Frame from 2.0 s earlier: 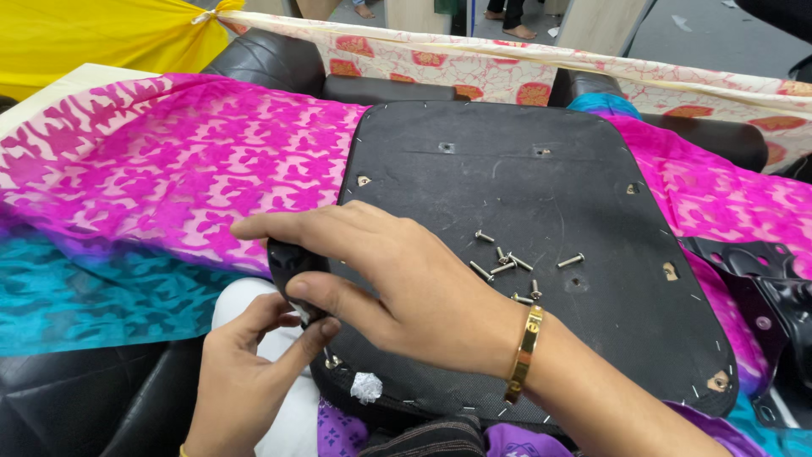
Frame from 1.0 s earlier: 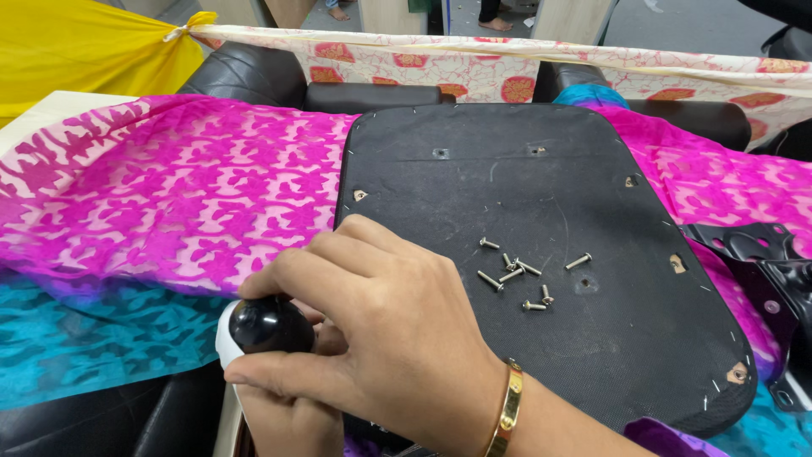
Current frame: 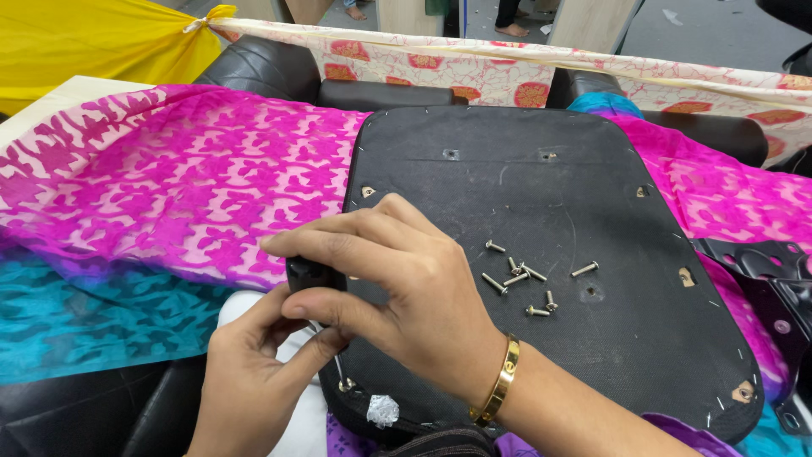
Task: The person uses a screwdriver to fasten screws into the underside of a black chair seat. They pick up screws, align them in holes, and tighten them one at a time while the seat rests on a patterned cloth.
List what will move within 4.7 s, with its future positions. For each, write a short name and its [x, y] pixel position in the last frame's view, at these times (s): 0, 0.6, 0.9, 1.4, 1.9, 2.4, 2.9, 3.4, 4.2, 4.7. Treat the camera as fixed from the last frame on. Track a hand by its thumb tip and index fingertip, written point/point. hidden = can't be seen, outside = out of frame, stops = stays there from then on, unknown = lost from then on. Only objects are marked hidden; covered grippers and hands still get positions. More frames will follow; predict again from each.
black-handled screwdriver: [317, 292] [303, 306] [287, 306] [292, 295] [296, 291] [298, 277] [307, 292] [303, 292] [266, 337] [281, 313]
left hand: [340, 333]/[335, 288] [328, 368]/[329, 311] [317, 358]/[326, 324] [338, 358]/[333, 323] [348, 327]/[332, 303] [342, 292]/[344, 296] [354, 313]/[331, 282] [330, 320]/[325, 279] [335, 305]/[325, 285] [337, 307]/[328, 290]
right hand: [292, 312]/[283, 242] [303, 303]/[271, 246] [280, 321]/[254, 259] [277, 302]/[267, 241] [281, 300]/[276, 245] [300, 287]/[292, 217] [281, 304]/[275, 250] [275, 308]/[280, 250] [228, 359]/[254, 293] [272, 343]/[233, 323]

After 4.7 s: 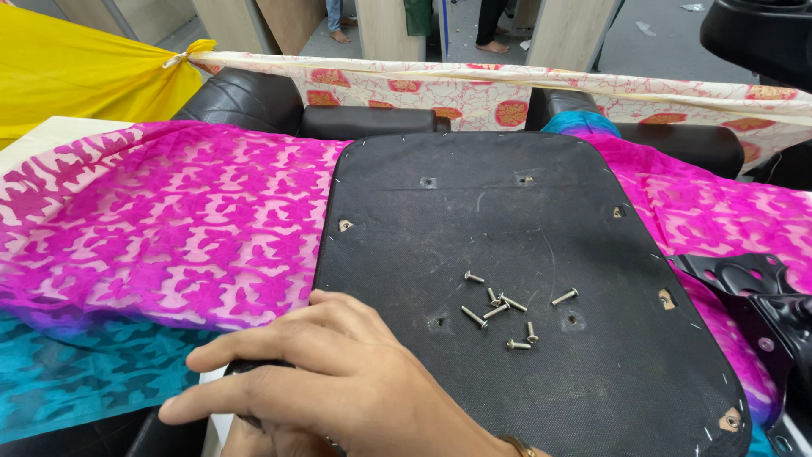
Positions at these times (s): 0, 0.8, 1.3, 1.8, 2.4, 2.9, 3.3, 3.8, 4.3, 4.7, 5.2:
black-handled screwdriver: [254, 378] [262, 388] [260, 378] [530, 290] [603, 283] [560, 275] [553, 276] [548, 272] [547, 273] [555, 250] [418, 152]
silver screw: [475, 278] [475, 278] [475, 278] [475, 278] [475, 278] [475, 278] [437, 261] [348, 223] stops
left hand: [318, 356]/[310, 337] [313, 365]/[308, 347] [327, 372]/[335, 354] [409, 349]/[389, 313] [437, 328]/[420, 296] [476, 280]/[469, 247] [458, 257]/[447, 260] [341, 216]/[344, 225] [349, 213]/[347, 218] [360, 225]/[348, 212] [355, 228]/[346, 213]
right hand: [232, 433]/[189, 416] [212, 437]/[214, 362] [223, 417]/[227, 345] [567, 251]/[590, 249] [646, 282]/[674, 295] [577, 294]/[612, 286] [567, 301]/[597, 290] [564, 298]/[592, 289] [559, 299]/[589, 283] [573, 260]/[611, 245] [430, 133]/[458, 73]

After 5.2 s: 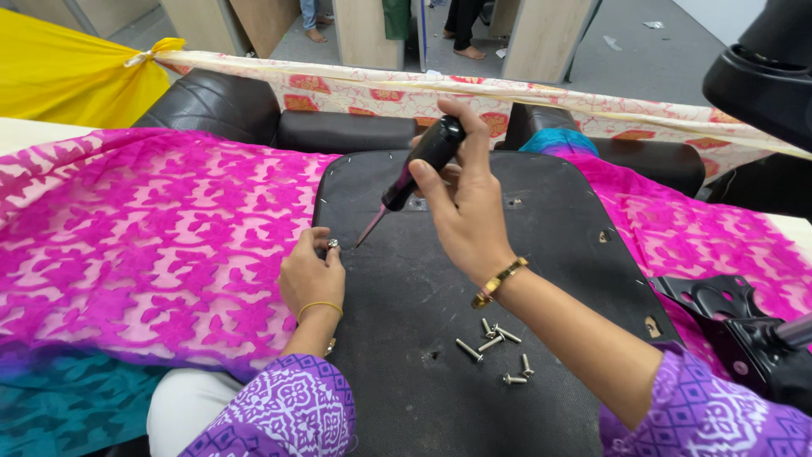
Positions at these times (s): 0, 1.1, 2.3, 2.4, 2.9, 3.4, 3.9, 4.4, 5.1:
black-handled screwdriver: [406, 184] [340, 183] [338, 206] [340, 200] [330, 189] [315, 178] [318, 183] [317, 191] [333, 182]
right hand: [419, 165]/[449, 105] [330, 170]/[341, 107] [320, 192]/[332, 126] [324, 189]/[336, 122] [313, 174]/[327, 112] [289, 142]/[307, 106] [285, 142]/[290, 109] [278, 148]/[309, 119] [311, 152]/[335, 106]

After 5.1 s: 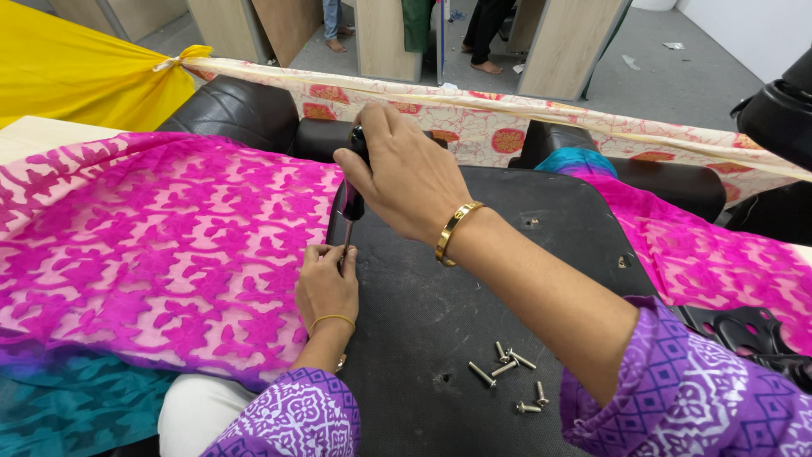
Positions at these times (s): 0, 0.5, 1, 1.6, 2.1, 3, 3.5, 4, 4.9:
black-handled screwdriver: [354, 193] [354, 198] [354, 196] [341, 191] [349, 196] [337, 200] [338, 207] [343, 201] [360, 198]
right hand: [334, 162]/[360, 119] [339, 169]/[340, 130] [335, 165]/[342, 123] [307, 162]/[331, 125] [321, 160]/[339, 142] [308, 173]/[321, 133] [315, 176]/[315, 146] [321, 171]/[329, 137] [344, 156]/[369, 133]

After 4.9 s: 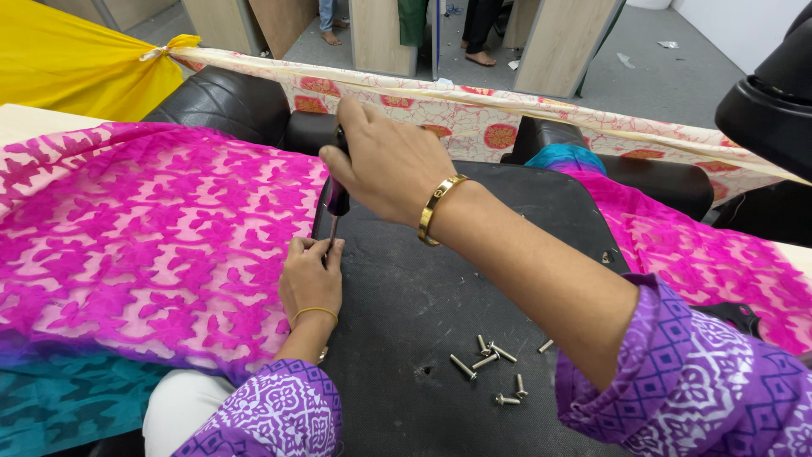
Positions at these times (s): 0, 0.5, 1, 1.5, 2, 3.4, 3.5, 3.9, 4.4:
black-handled screwdriver: [339, 190] [362, 189] [342, 186] [336, 194] [326, 177] [314, 167] [300, 168] [333, 173] [304, 171]
left hand: [340, 243]/[333, 246] [340, 243]/[332, 245] [337, 240]/[330, 241] [338, 242]/[333, 244] [337, 233]/[336, 237] [343, 230]/[344, 231] stops
right hand: [321, 147]/[347, 124] [347, 150]/[379, 126] [337, 170]/[340, 130] [326, 173]/[335, 126] [307, 151]/[343, 124] [314, 143]/[325, 98] [297, 154]/[309, 107] [344, 139]/[352, 104] [288, 124]/[318, 92]

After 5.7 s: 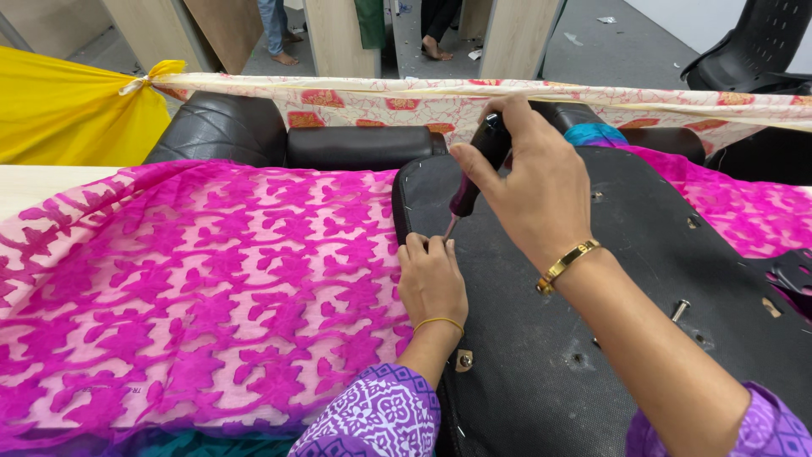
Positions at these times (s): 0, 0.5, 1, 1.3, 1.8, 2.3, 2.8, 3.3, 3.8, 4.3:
left hand: [452, 240]/[442, 247] [452, 242]/[440, 240] [454, 245]/[444, 224] [456, 244]/[446, 239] [452, 247]/[446, 231] [459, 247]/[444, 234] [447, 249]/[443, 221] [453, 243]/[446, 242] stops
right hand: [458, 150]/[489, 119] [468, 153]/[490, 117] [458, 150]/[459, 104] [446, 143]/[486, 117] [483, 165]/[495, 89] [452, 159]/[493, 112] [457, 163]/[461, 120] [484, 146]/[472, 95] [474, 136]/[460, 101] [469, 131]/[469, 91]

